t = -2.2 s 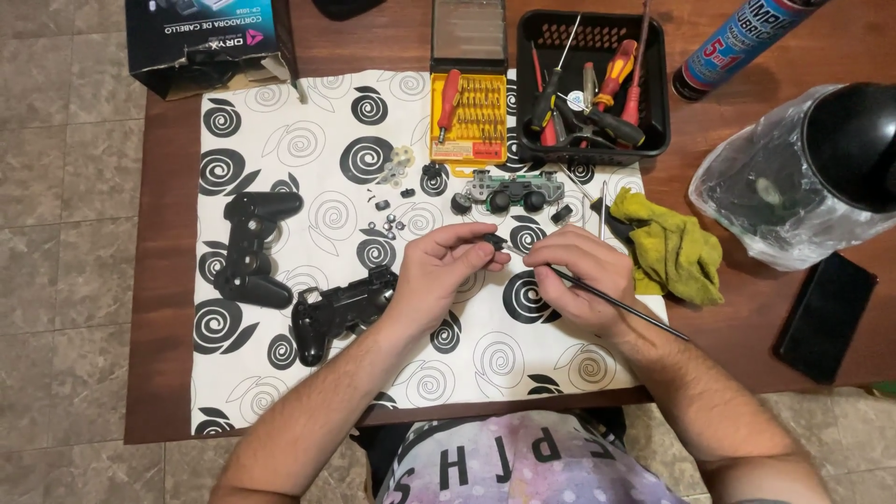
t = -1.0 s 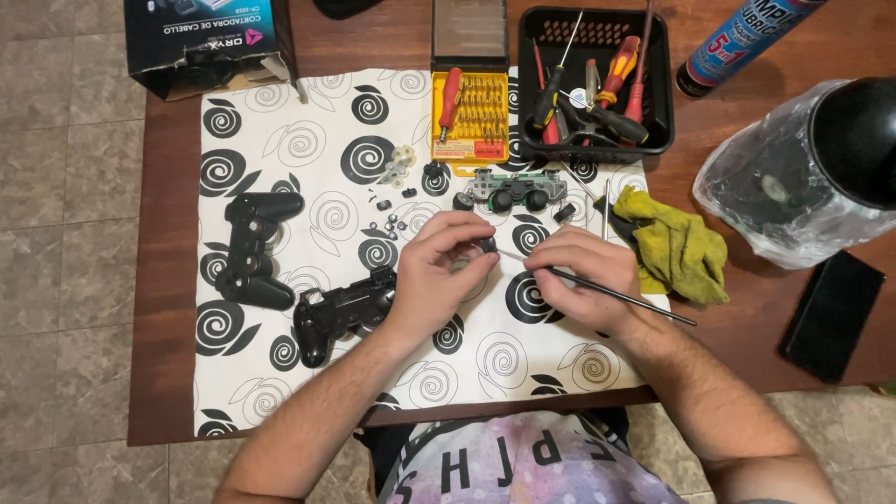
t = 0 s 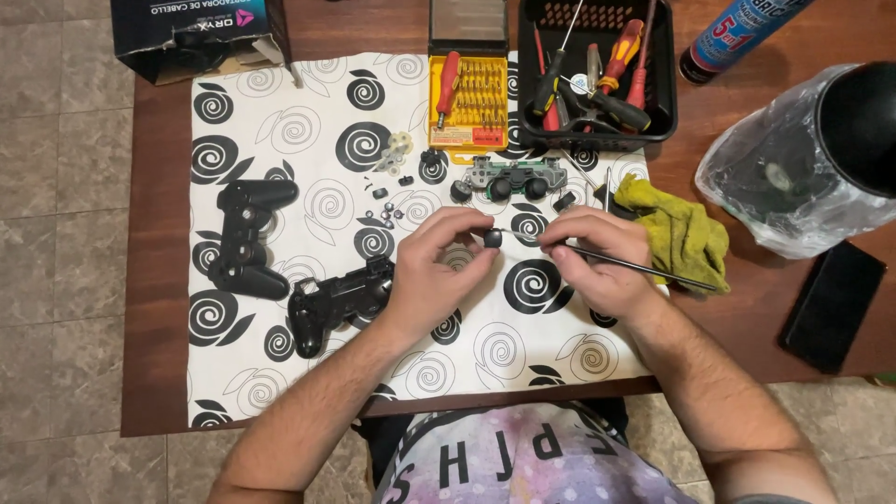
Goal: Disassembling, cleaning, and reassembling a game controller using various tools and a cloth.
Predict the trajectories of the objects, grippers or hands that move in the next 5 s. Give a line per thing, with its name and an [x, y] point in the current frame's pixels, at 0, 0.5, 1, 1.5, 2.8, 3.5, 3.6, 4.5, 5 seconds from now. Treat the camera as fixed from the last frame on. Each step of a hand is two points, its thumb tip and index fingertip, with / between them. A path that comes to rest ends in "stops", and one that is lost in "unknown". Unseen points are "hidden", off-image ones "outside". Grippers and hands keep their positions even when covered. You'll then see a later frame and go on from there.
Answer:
thin black paintbrush: [605, 259] [604, 263] [601, 266] [602, 256] [597, 269] [578, 274] [573, 268] [554, 265] [566, 247]
black controller back shell: [340, 300] [340, 300] [340, 300] [340, 300] [340, 300] [340, 300] [340, 300] [363, 296] [475, 272]
small black trigger button: [493, 239] [495, 239] [495, 238] [492, 246] [471, 237] [348, 248] stops
small black trigger button: [378, 265] [378, 265] [378, 265] [378, 265] [378, 265] [378, 265] [378, 265] [382, 261] [498, 242]
left hand: [493, 249]/[491, 222] [491, 249]/[485, 215] [491, 247]/[486, 215] [489, 253]/[496, 220] [476, 254]/[469, 210] [336, 257]/[358, 222] [337, 259]/[359, 226] [372, 330]/[365, 245] [477, 308]/[493, 226]
right hand: [552, 241]/[542, 239] [542, 243]/[532, 248] [540, 249]/[526, 252] [546, 238]/[531, 249] [547, 236]/[524, 226] [530, 252]/[510, 244] [528, 250]/[510, 243] [519, 252]/[506, 248] [536, 226]/[509, 222]

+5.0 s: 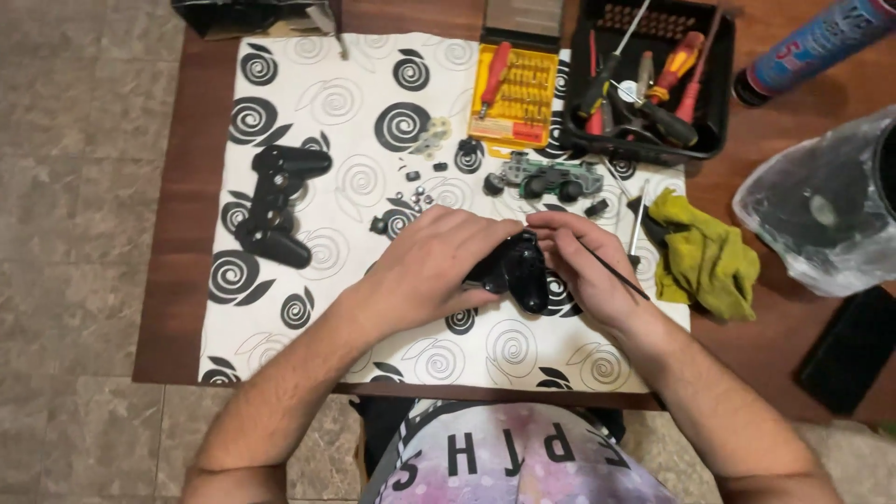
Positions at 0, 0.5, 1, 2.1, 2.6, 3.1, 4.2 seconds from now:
thin black paintbrush: [591, 253] [591, 253] [592, 252] [595, 250] [576, 258] [545, 277] [499, 271]
black controller back shell: [501, 266] [512, 267] [522, 273] [514, 270] [471, 271] [450, 283] [446, 278]
small black trigger button: [525, 239] [533, 242] [533, 241] [532, 234] [434, 200] [453, 192] [422, 159]
left hand: [495, 302]/[524, 222] [504, 302]/[530, 230] [526, 241]/[520, 234] [529, 230]/[518, 232] [426, 203]/[421, 184] [449, 214]/[459, 180] [426, 174]/[425, 137]
right hand: [564, 228]/[535, 220] [546, 241]/[539, 219] [545, 242]/[543, 221] [547, 247]/[546, 219] [528, 261]/[532, 230] [504, 277]/[501, 260] [462, 309]/[481, 267]

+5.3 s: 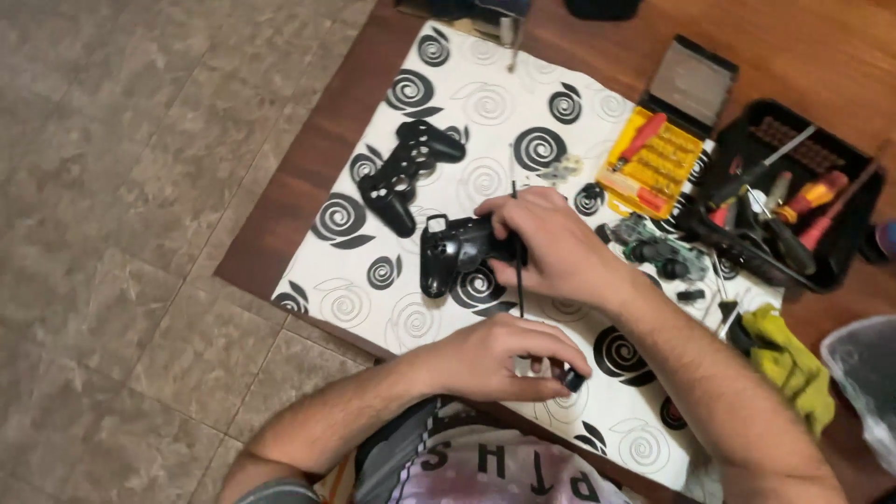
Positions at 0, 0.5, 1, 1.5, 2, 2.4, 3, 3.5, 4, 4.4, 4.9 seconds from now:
thin black paintbrush: [517, 249] [440, 225] [435, 223] [727, 222] [770, 334] [755, 355] [751, 370] [751, 369] [753, 368] [752, 355] [767, 350]
black controller back shell: [469, 248] [418, 266] [415, 264] [438, 247] stops
small black trigger button: [573, 379] [580, 390] [580, 380] [628, 355] [646, 281] [636, 295] [630, 296] [633, 296] [634, 298] [637, 305] [634, 295]
left hand: [569, 385]/[591, 371] [571, 405]/[594, 384] [573, 387]/[597, 371] [623, 365]/[649, 345] [640, 305]/[647, 275] [631, 309]/[640, 283] [625, 309]/[632, 286] [630, 308]/[638, 284] [628, 308]/[637, 286] [630, 311]/[642, 291] [631, 305]/[650, 285]
right hand: [488, 266]/[501, 236] [447, 263]/[429, 247] [443, 268]/[436, 246] [716, 211]/[661, 188] [742, 322]/[723, 294] [712, 324]/[688, 314] [717, 327]/[687, 320] [714, 328]/[685, 316] [713, 328]/[684, 323] [712, 320]/[685, 316] [731, 324]/[699, 314]

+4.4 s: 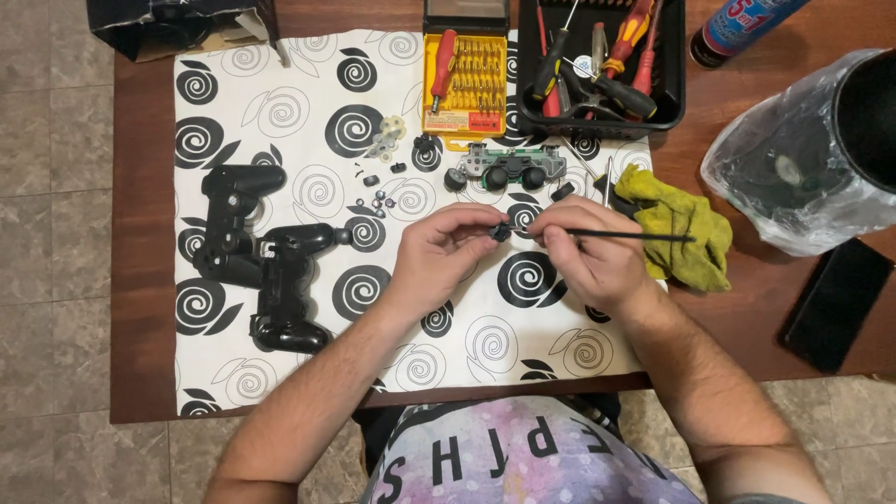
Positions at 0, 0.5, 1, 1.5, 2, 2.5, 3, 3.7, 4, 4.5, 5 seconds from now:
thin black paintbrush: [599, 234] [616, 218] [606, 232] [604, 233] [603, 241] [607, 240] [603, 243] [595, 252] stops
small black trigger button: [500, 232] [486, 227] [490, 228] [489, 225] [487, 228] [485, 217] [483, 221] [484, 223] [482, 224] [487, 228] [490, 229]
left hand: [496, 241]/[497, 217] [490, 238]/[494, 211] [491, 237]/[486, 202] [490, 236]/[482, 199] [491, 238]/[484, 204] [482, 230]/[472, 196] [482, 230]/[482, 209] [481, 230]/[483, 209] [489, 235]/[485, 209] stops
right hand: [549, 221]/[530, 227] [571, 212]/[547, 215] [557, 219]/[533, 224] [553, 221]/[531, 229] [555, 229]/[531, 233] [560, 226]/[534, 227] [555, 228]/[532, 230] [546, 235]/[523, 241] [551, 231]/[528, 236] [537, 234]/[523, 239] [535, 234]/[519, 239]

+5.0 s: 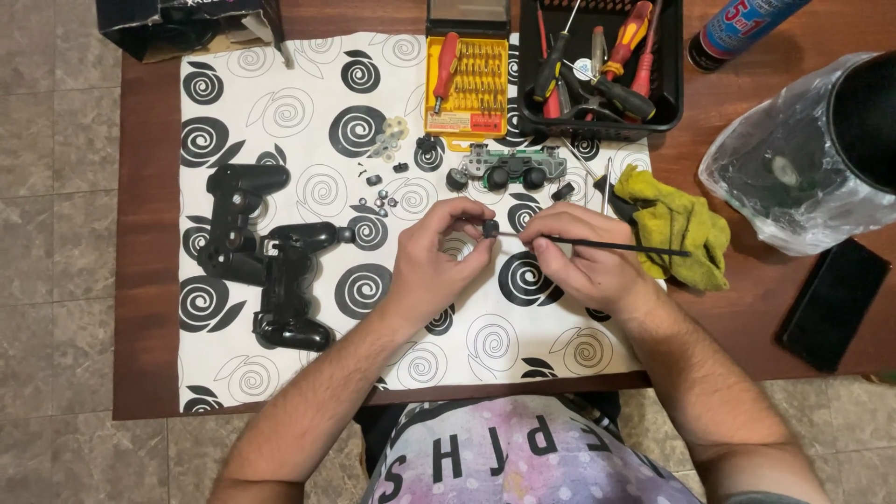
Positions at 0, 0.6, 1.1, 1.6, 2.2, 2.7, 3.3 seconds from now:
thin black paintbrush: [591, 244] [591, 239] [600, 234] [627, 206] [613, 225] [614, 225] [620, 225]
left hand: [490, 240]/[481, 213] [489, 240]/[481, 212] [492, 243]/[480, 212] [488, 240]/[486, 216] [485, 235]/[494, 214] [491, 239]/[499, 218] [493, 240]/[501, 220]
right hand: [534, 232]/[518, 237] [535, 225]/[518, 229] [539, 221]/[524, 226] [564, 214]/[559, 205] [546, 228]/[532, 229] stops

